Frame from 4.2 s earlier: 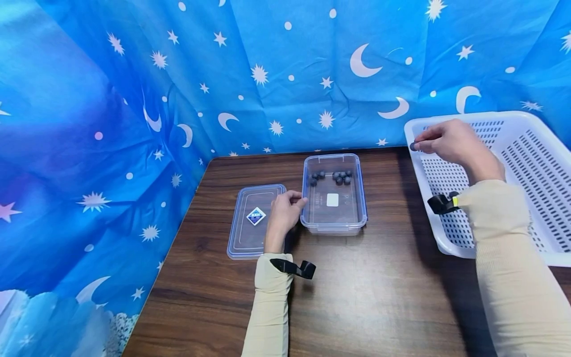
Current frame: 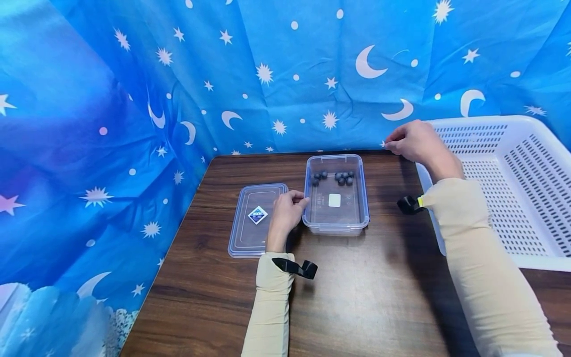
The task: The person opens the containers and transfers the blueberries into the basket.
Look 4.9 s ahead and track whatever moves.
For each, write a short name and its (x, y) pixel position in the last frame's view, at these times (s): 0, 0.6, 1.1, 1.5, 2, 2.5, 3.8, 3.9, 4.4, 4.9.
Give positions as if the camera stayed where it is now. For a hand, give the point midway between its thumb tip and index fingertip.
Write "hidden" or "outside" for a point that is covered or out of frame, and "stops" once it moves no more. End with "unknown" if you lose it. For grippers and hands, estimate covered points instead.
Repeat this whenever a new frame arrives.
right hand: (383, 144) (357, 156) (346, 163) (341, 168) (338, 173) (337, 177) (334, 179) (334, 179) (334, 179) (334, 172)

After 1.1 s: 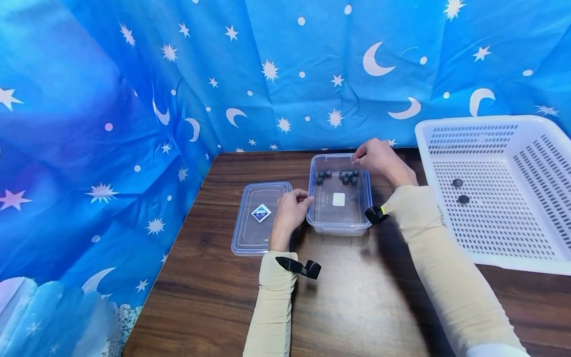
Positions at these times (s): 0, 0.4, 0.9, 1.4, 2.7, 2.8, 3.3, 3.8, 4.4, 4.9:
blueberry: (345, 180) (345, 180) (345, 180) hidden hidden hidden (339, 179) (342, 172) (349, 166) (358, 162)
right hand: (351, 162) (347, 167) (343, 172) (342, 176) (339, 178) (339, 178) (339, 178) (339, 171) (347, 164) (356, 160)

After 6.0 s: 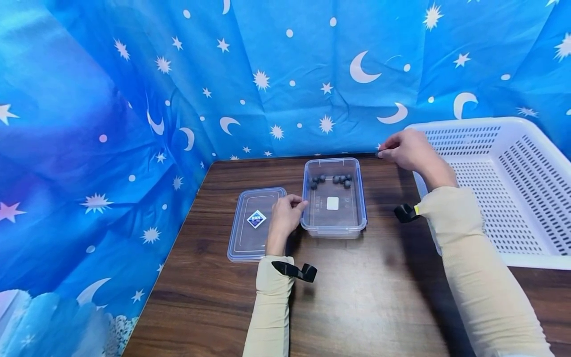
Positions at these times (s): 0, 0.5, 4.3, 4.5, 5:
blueberry: (379, 155) (398, 153) (445, 192) stops
right hand: (378, 153) (396, 152) (444, 178) (442, 171) (429, 156)

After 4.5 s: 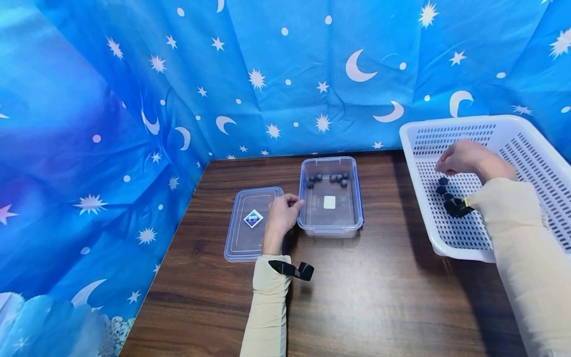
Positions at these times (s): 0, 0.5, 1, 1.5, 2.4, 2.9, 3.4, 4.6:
right hand: (438, 169) (425, 154) (403, 150) (376, 151) (336, 166) (324, 172) (316, 180) (307, 189)

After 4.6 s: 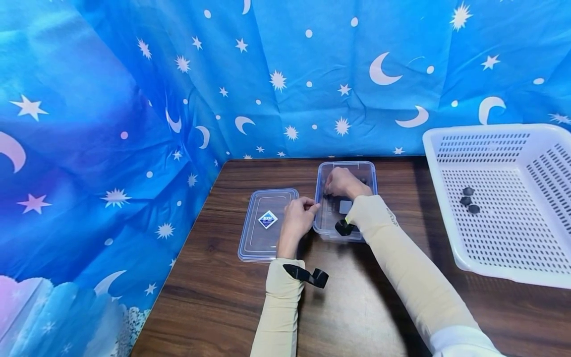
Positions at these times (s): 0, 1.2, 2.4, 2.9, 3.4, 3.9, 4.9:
blueberry: hidden (330, 187) (355, 168) (371, 161) (389, 158) (421, 157) (449, 158)
right hand: (324, 192) (328, 186) (352, 166) (368, 161) (386, 156) (417, 153) (447, 153)

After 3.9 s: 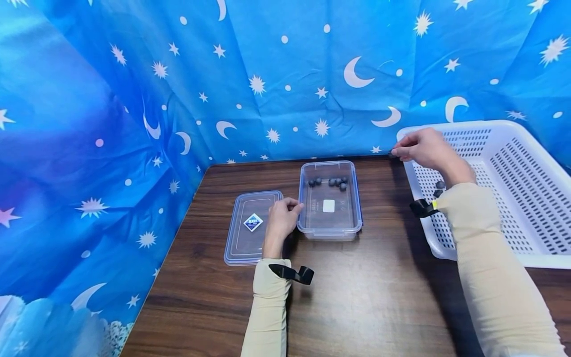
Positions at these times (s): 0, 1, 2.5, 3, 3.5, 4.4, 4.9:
blueberry: (393, 154) (419, 155) hidden (420, 185) stops
right hand: (391, 151) (418, 150) unknown

